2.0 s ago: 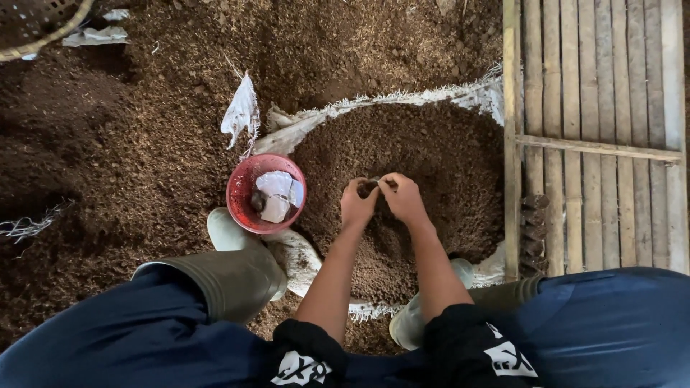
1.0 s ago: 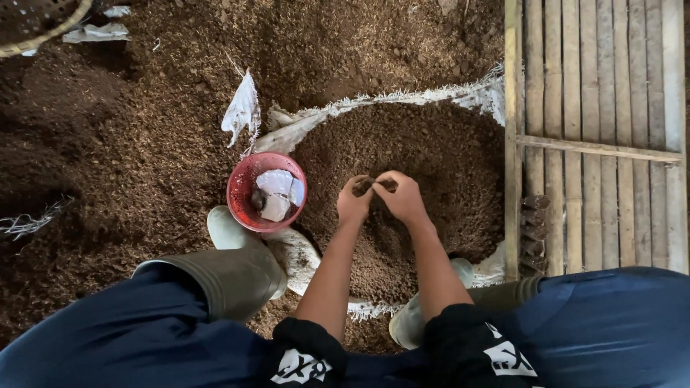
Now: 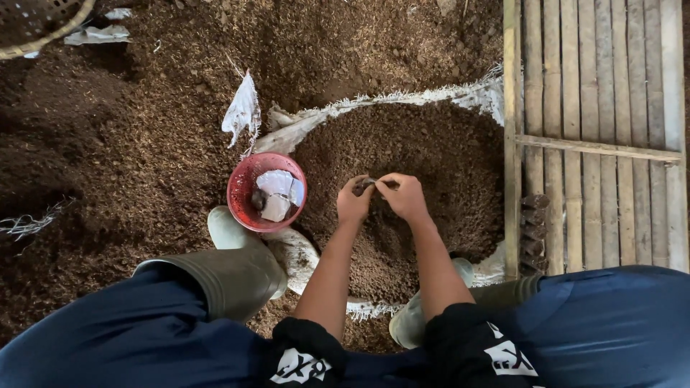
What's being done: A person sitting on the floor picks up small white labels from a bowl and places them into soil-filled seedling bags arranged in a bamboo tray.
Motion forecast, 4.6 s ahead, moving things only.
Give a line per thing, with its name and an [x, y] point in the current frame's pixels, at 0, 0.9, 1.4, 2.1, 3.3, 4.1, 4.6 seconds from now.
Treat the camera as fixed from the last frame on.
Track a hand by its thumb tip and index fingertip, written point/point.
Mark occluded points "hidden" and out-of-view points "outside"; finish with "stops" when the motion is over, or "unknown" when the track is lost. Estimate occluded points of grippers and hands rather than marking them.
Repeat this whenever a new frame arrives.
right hand: [380, 183]/[380, 183] [376, 183]/[377, 178] [381, 181]/[379, 180] [385, 183]/[382, 183] [405, 181]/[399, 198] [420, 142]/[411, 163] [411, 144]/[407, 161]

